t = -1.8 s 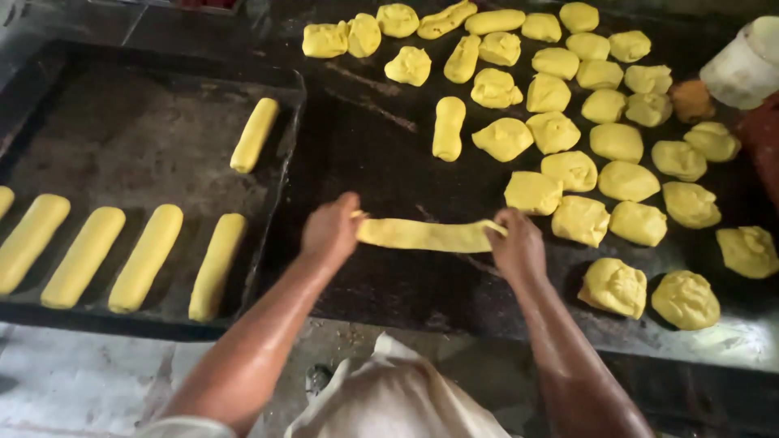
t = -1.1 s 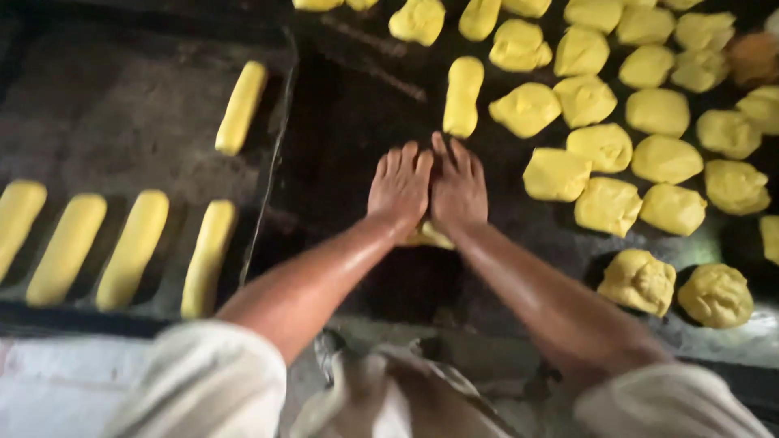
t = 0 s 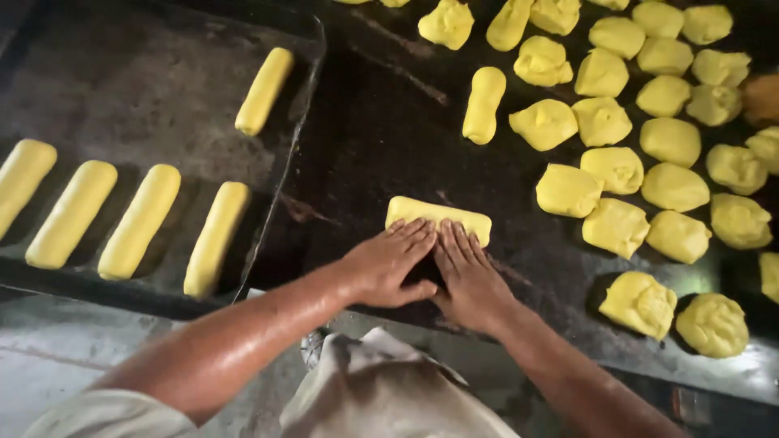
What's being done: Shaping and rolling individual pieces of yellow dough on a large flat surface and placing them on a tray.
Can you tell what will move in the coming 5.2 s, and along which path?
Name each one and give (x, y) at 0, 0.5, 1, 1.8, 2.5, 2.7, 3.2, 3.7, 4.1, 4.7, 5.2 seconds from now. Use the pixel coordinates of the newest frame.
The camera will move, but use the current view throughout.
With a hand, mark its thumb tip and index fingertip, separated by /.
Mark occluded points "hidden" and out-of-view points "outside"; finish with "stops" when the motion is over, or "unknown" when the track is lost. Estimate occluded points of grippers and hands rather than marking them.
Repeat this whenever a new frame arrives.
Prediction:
yellow dough piece: (439, 220) (429, 247) (441, 242) (447, 226) (457, 207) (456, 214) (435, 206) (204, 71) (212, 60) (218, 61) (218, 61)
yellow dough log: (264, 91) (264, 91) (264, 91) (264, 91) (264, 91) (264, 91) (264, 91) (264, 91) (264, 91) (264, 91) (262, 72)
left hand: (432, 281)/(431, 228) (458, 194)/(437, 172) (421, 320)/(413, 261) (458, 233)/(439, 192) (447, 222)/(444, 193) (397, 196)/(421, 167) (391, 228)/(400, 211) (186, 130)/(170, 109) (184, 100)/(178, 84) (214, 119)/(225, 107) (244, 115)/(250, 108)
right hand: (434, 282)/(441, 234) (436, 193)/(440, 186) (429, 309)/(443, 259) (452, 238)/(454, 192) (472, 235)/(472, 199) (531, 224)/(535, 208) (461, 185)/(470, 157) (215, 31)/outside (227, 9)/outside (279, 26)/(274, 17) (270, 51)/(262, 12)

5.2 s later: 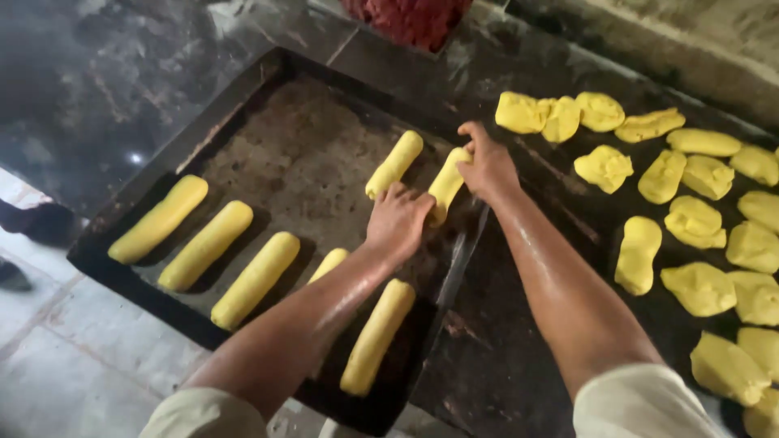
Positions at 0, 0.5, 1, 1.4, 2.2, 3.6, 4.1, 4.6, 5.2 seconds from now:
yellow dough log: (448, 183) (467, 208) stops
yellow dough piece: (728, 367) (728, 367) (728, 367) outside (591, 429) (600, 409) outside outside outside
left hand: (424, 217)/(429, 212) (469, 314)/(475, 273) (531, 407)/(525, 363) (535, 415)/(527, 383) (576, 398)/(570, 374) outside/(621, 397) outside (634, 414)/(620, 365) (580, 423)/(569, 399)
right hand: (457, 164)/(462, 132) (525, 261)/(528, 240) outside/(766, 406) outside (570, 374)/(559, 383) outside/(625, 399) outside (617, 411)/(633, 370) outside

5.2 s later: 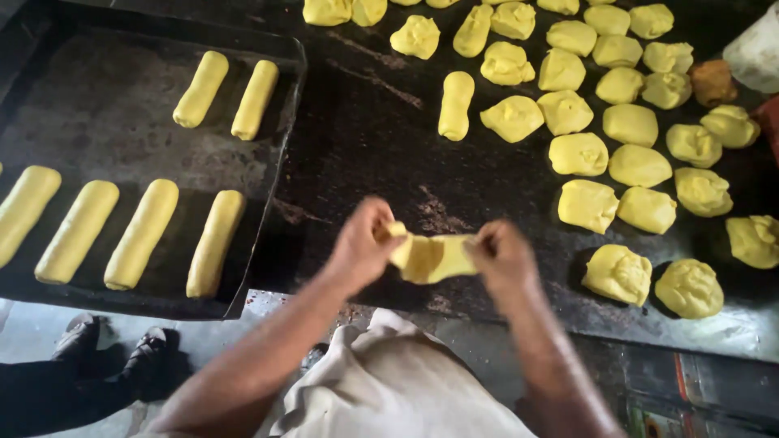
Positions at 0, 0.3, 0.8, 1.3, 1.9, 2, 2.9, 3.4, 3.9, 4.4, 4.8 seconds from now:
yellow dough piece: (432, 257) (426, 224) (433, 233) (423, 219) (425, 183) (426, 188) (426, 197) (419, 213) (426, 179) (427, 149) (435, 180)
left hand: (395, 240)/(383, 226) (371, 199)/(361, 189) (434, 177)/(431, 167) (422, 167)/(422, 176) (423, 230)/(422, 190) (419, 238)/(422, 195) (434, 136)/(419, 142) (408, 256)/(400, 222) (440, 133)/(420, 125) (437, 125)/(424, 111) (405, 172)/(412, 145)
right hand: (468, 248)/(482, 247) (486, 205)/(495, 198) (436, 186)/(429, 175) (437, 178)/(434, 175) (417, 232)/(427, 196) (416, 243)/(428, 202) (422, 150)/(428, 147) (424, 257)/(431, 216) (435, 143)/(435, 122) (432, 146)/(438, 120) (470, 188)/(465, 163)

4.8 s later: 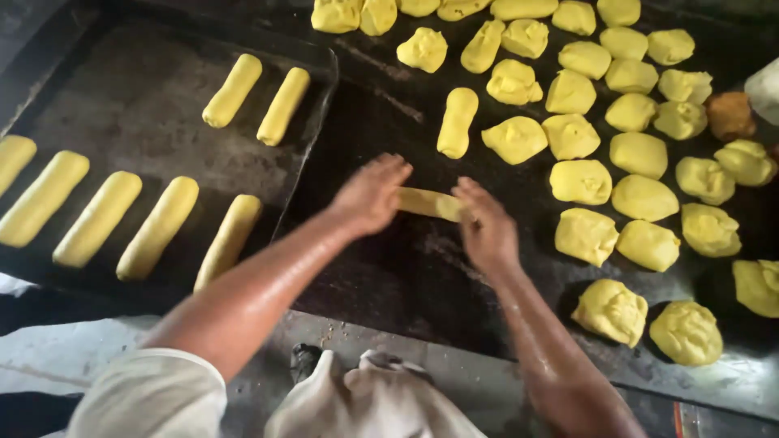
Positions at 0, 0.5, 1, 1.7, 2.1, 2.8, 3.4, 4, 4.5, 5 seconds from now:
yellow dough piece: (231, 90) (231, 90) (231, 90) (231, 90) (231, 90) (201, 86) (218, 89) stops
yellow dough piece: (430, 203) (423, 204) (227, 103) (194, 93) (175, 87) (176, 80) stops
yellow dough piece: (610, 311) (610, 311) (610, 311) (610, 311) (610, 311) (610, 311) (610, 311) (595, 289) (733, 174) (420, 248)
left hand: (395, 196)/(405, 168) (381, 219)/(394, 208) (155, 150)/(144, 126) (123, 123)/(121, 114) (124, 127)/(129, 121) (164, 138)/(179, 114) (274, 262)/(278, 233) (349, 264)/(342, 239) (354, 274)/(344, 245) (337, 285)/(330, 260)
right hand: (460, 219)/(457, 192) (439, 197)/(445, 183) (192, 63)/(179, 41) (163, 58)/(158, 56) (205, 46)/(202, 40) (212, 57)/(197, 26) (464, 269)/(483, 234) (542, 320)/(567, 273) (698, 234)/(725, 192) (427, 213)/(423, 215)

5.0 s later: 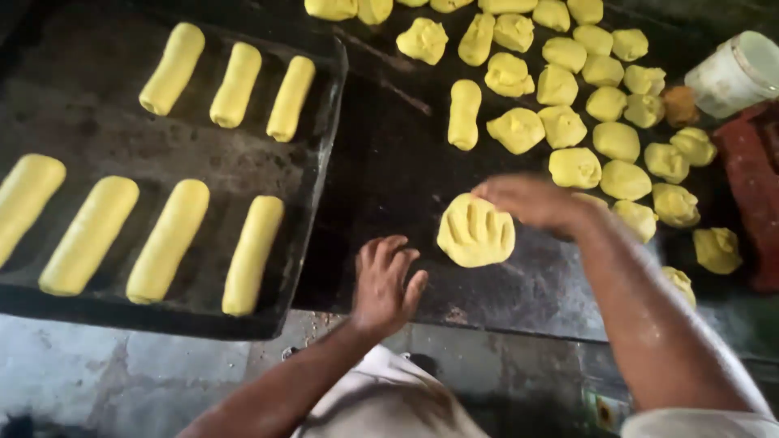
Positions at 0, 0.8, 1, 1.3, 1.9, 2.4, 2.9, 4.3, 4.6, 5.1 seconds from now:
yellow dough piece: (476, 230) (484, 232) (498, 218) (480, 204) (488, 211) (483, 205) (472, 201) (481, 184) (486, 218) (488, 200)
left hand: (422, 272)/(413, 248) (512, 184)/(495, 150) (506, 238)/(505, 206) (514, 235)/(494, 192) (493, 220)/(498, 204) (508, 241)/(483, 200) (501, 146)/(479, 126) (489, 202)/(493, 181) (501, 153)/(507, 134) (502, 206)/(478, 210)
right hand: (486, 197)/(472, 199) (493, 188)/(501, 156) (520, 238)/(516, 211) (499, 235)/(500, 198) (501, 228)/(504, 210) (499, 248)/(493, 212) (493, 161)/(505, 127) (505, 198)/(498, 180) (507, 158)/(501, 141) (493, 212)/(491, 209)

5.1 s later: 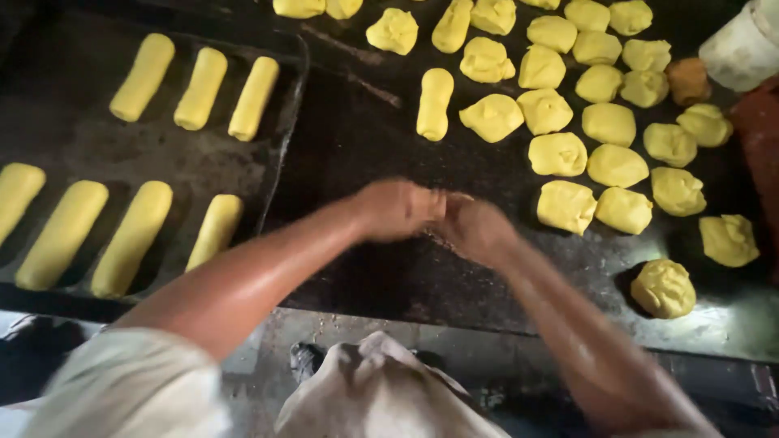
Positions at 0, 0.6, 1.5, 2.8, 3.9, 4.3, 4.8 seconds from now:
yellow dough piece: (441, 202) (434, 177) (427, 183) (442, 157) (359, 134) (98, 27) (115, 61)
left hand: (439, 207)/(426, 212) (431, 229)/(432, 187) (423, 213)/(417, 177) (455, 130)/(449, 92) (322, 176)/(330, 160) (98, 99)/(81, 78) (164, 149)/(145, 112)
right hand: (438, 214)/(442, 211) (430, 235)/(433, 198) (427, 217)/(435, 183) (446, 150)/(458, 109) (378, 96)/(370, 66) outside (270, 134)/(259, 126)

